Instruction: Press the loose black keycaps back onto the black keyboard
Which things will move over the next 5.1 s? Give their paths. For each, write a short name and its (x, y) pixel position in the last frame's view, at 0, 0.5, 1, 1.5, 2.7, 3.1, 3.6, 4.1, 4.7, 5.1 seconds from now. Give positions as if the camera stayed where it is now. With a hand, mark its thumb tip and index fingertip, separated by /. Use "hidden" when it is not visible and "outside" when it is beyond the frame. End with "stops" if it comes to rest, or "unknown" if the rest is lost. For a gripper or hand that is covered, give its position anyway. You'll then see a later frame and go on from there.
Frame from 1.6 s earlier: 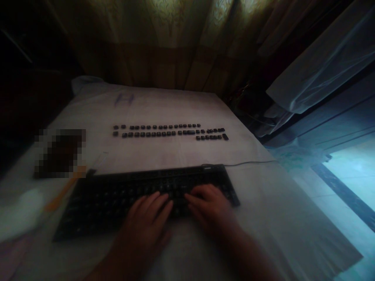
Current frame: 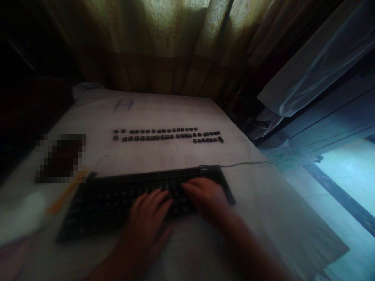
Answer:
left hand: (164, 221)/(173, 203) (165, 220)/(173, 202) (164, 211)/(170, 201) (163, 212)/(166, 203) (165, 214)/(172, 201) (163, 213)/(171, 201) (164, 215)/(170, 203) (164, 221)/(170, 206) (165, 221)/(172, 215) (165, 222)/(173, 217)
right hand: (187, 188)/(181, 186) (209, 185)/(205, 186) (188, 200)/(186, 199) (189, 200)/(185, 202) (186, 200)/(186, 201) (186, 200)/(185, 204) (191, 201)/(186, 205) (195, 215)/(185, 215) (189, 218)/(181, 219) (189, 217)/(182, 212)

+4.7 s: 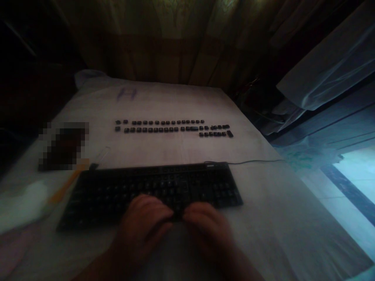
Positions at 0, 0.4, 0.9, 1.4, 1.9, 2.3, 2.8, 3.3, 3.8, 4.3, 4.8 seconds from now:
left hand: (166, 220)/(173, 214) (166, 221)/(173, 217) (165, 221)/(174, 216) (164, 222)/(167, 214) (166, 227)/(166, 215) (165, 217)/(170, 210) (169, 219)/(176, 211) (173, 219)/(180, 204) (175, 218)/(180, 204) (178, 220)/(181, 204) (177, 217)/(181, 205)
right hand: (191, 219)/(182, 220) (191, 217)/(184, 212) (192, 218)/(184, 215) (191, 217)/(189, 210) (189, 218)/(187, 215) (193, 213)/(189, 216) (194, 197)/(189, 200) (192, 196)/(188, 199) (193, 200)/(186, 195) (193, 198)/(187, 202) (189, 207)/(186, 197)

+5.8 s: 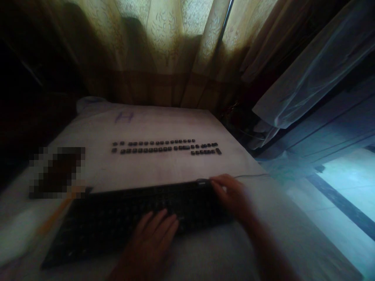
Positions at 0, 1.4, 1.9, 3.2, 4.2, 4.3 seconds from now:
large black keycap: (211, 184) (189, 192) (162, 224) (160, 225) (162, 234) (161, 238)
left hand: (168, 242)/(179, 225) (162, 239)/(173, 225) (158, 236)/(162, 219) (153, 233)/(156, 214) (154, 238)/(158, 218) (155, 241)/(159, 217)
right hand: (214, 182)/(207, 181) (187, 196)/(184, 194) (166, 231)/(159, 226) (168, 236)/(161, 224) (168, 250)/(155, 227) (168, 253)/(154, 233)

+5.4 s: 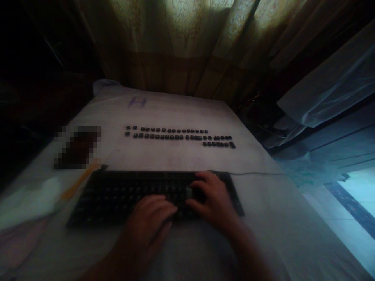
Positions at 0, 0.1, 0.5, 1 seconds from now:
left hand: (163, 221)/(175, 211) (166, 220)/(178, 208) (173, 215)/(185, 206) (174, 214)/(185, 202)

